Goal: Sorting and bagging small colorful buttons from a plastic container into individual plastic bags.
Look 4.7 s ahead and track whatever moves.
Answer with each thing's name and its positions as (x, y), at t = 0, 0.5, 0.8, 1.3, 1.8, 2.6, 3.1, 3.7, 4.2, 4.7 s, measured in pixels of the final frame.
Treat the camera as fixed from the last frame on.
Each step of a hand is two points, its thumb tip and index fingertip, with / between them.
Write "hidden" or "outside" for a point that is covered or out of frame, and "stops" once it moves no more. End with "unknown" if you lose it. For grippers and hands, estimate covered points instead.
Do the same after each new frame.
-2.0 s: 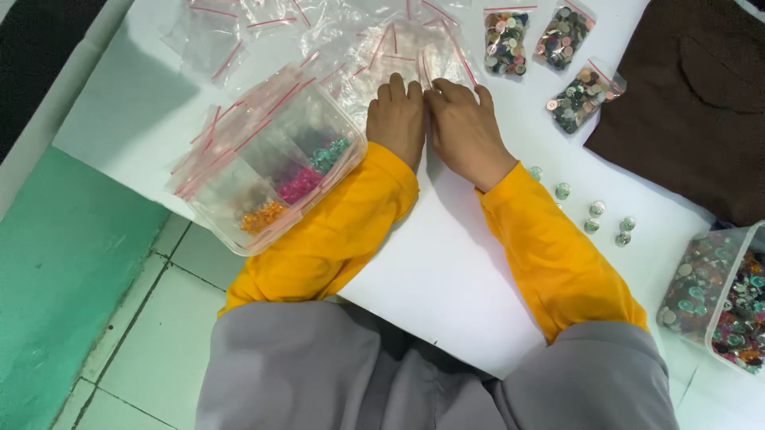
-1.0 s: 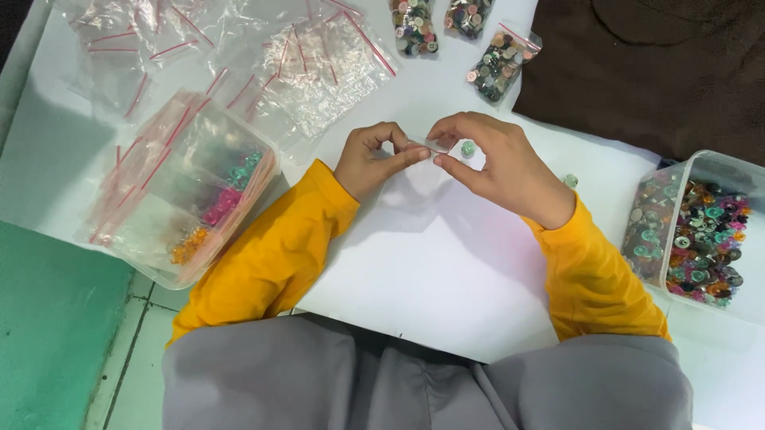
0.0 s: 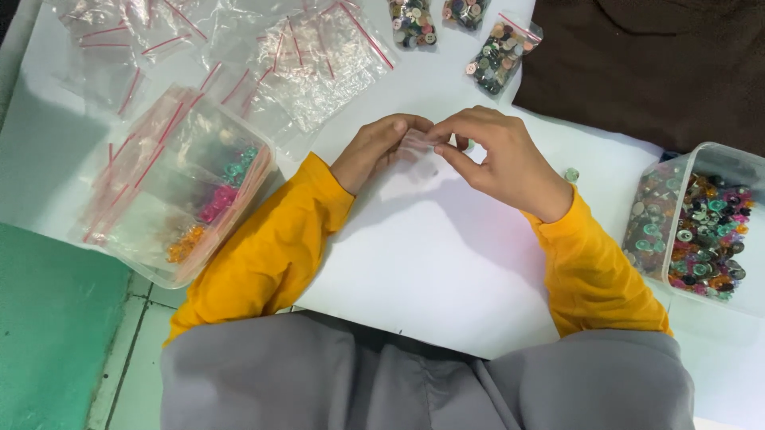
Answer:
small clear zip bag with red seal: (414, 153) (397, 163) (397, 163) (426, 135) (432, 137) (405, 168) (412, 161) (397, 133) (382, 116) (419, 168)
pair of silver buttons: (430, 138) (430, 138) (430, 138) (430, 138) (430, 138) (430, 138) (430, 138) (430, 138) (434, 144) (440, 152)
left hand: (401, 121)/(427, 125) (404, 125)/(435, 153) (418, 118)/(423, 161) (421, 151)/(435, 141) (427, 160)/(431, 152) (402, 120)/(450, 149) (408, 142)/(433, 149) (394, 110)/(420, 107) (360, 87)/(401, 81) (414, 159)/(442, 159)
right hand: (440, 145)/(432, 142) (423, 144)/(420, 142) (419, 153)/(411, 149) (453, 131)/(453, 135) (456, 143)/(453, 144) (437, 156)/(426, 167) (434, 159)/(424, 164) (439, 149)/(430, 97) (431, 151)/(421, 147) (444, 162)/(431, 141)

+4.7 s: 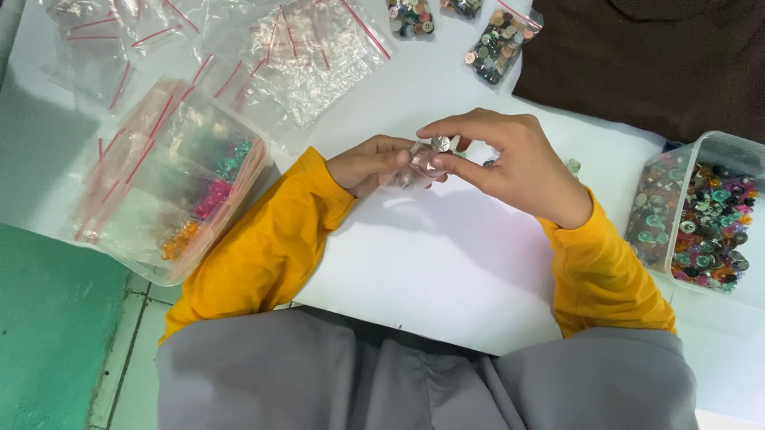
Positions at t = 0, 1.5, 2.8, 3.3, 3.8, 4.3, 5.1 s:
small clear zip bag with red seal: (416, 164) (446, 128) (490, 138) (499, 167) (494, 138) (503, 165) (520, 119)
pair of silver buttons: (571, 168) (571, 168) (571, 168) (558, 163) (542, 157) (524, 149) hidden
left hand: (411, 155)/(440, 154) (431, 94)/(473, 100) (486, 100)/(519, 111) (515, 156)/(538, 163) (495, 106)/(524, 110) (509, 148)/(530, 160) (518, 134)/(522, 105)
right hand: (441, 158)/(428, 136) (507, 157)/(504, 122) (533, 186)/(520, 176) (540, 160)/(532, 150) (570, 185)/(558, 165) (534, 154)/(538, 144) (521, 127)/(526, 137)

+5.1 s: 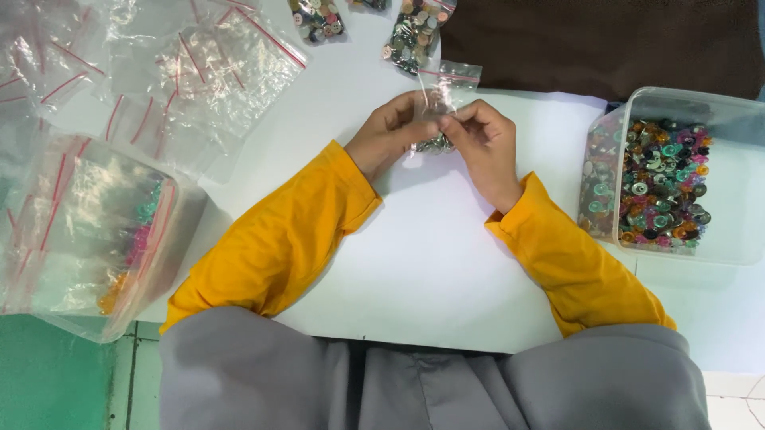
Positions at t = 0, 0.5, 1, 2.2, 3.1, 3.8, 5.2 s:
small clear zip bag with red seal: (441, 110) (442, 102) (443, 103) (433, 120) (441, 137) (435, 147) (333, 192)
left hand: (439, 127)/(441, 95) (442, 128)/(438, 105) (437, 139)/(439, 121) (433, 129)/(429, 120) (427, 101)/(421, 111) (432, 115)/(422, 122) (333, 215)/(327, 197)
right hand: (444, 118)/(451, 127) (451, 118)/(453, 113) (456, 119)/(453, 119) (447, 123)/(445, 123) (469, 105)/(458, 117) (461, 108)/(454, 123) (334, 202)/(330, 194)

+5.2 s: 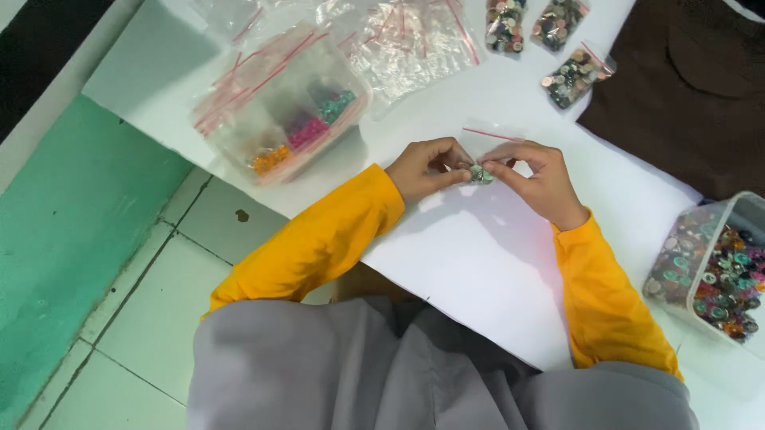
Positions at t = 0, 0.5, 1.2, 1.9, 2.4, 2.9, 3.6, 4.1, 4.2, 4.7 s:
small clear zip bag with red seal: (486, 158) (316, 98) (319, 103) (323, 105) (385, 140) hidden hidden hidden hidden hidden
clear plastic tub of bagged buttons: (285, 107) (285, 107) (285, 107) (292, 104) (343, 135) (342, 138) (345, 140) (335, 135) stops
left hand: (470, 178)/(468, 164) (293, 113)/(288, 111) (295, 119)/(298, 110) (302, 121)/(223, 59) (333, 154)/(310, 123) (349, 169)/(342, 145) (344, 155)/(346, 149) (347, 161)/(340, 142) (335, 154)/(327, 153) (324, 191)/(274, 97)
right hand: (481, 167)/(482, 159) (324, 84)/(325, 81) (336, 102)/(313, 63) (336, 105)/(319, 40) (400, 133)/(392, 88) (399, 154)/(378, 130) (415, 156)/(392, 135) (389, 138)/(384, 125) (398, 136)/(395, 124) (351, 156)/(329, 109)

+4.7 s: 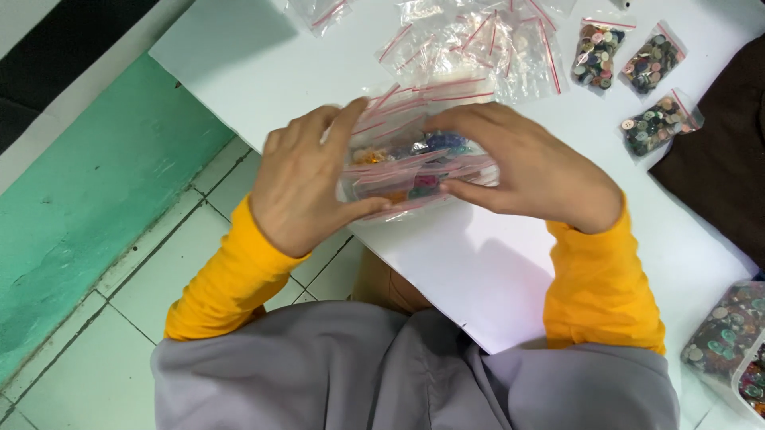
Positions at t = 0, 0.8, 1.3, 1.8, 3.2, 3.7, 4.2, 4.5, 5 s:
left hand: (392, 209)/(364, 102) (370, 215)/(359, 158) (354, 171)/(372, 144) (359, 146)/(365, 119) (360, 122)/(365, 113) (362, 142)/(353, 141) (387, 100)/(370, 44) (386, 107)/(373, 109) (388, 161)/(378, 104)
right hand: (441, 185)/(426, 129) (412, 201)/(399, 162) (428, 179)/(407, 144) (416, 178)/(409, 66) (391, 166)/(394, 155) (415, 135)/(444, 153) (446, 97)/(444, 51) (455, 106)/(456, 109) (457, 99)/(452, 90)

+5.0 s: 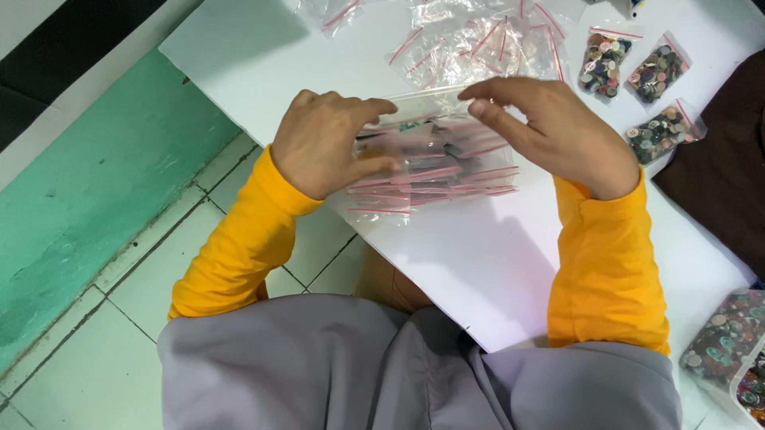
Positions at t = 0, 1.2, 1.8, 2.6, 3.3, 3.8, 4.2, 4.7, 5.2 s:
clear plastic tub of bagged buttons: (430, 153) (387, 111) (375, 90) (350, 106) stops
clear plastic tub of loose colorful buttons: (732, 352) (732, 352) (732, 352) (732, 352) outside outside outside stops
left hand: (401, 166)/(392, 109) (382, 188)/(274, 110) (376, 181)/(312, 147) (544, 241)/(558, 203) (699, 376)/outside (744, 322)/outside outside (745, 345)/outside outside
right hand: (474, 107)/(467, 98) (491, 127)/(470, 88) (441, 114)/(451, 70) (561, 247)/(568, 218) (758, 420)/outside outside outside outside outside

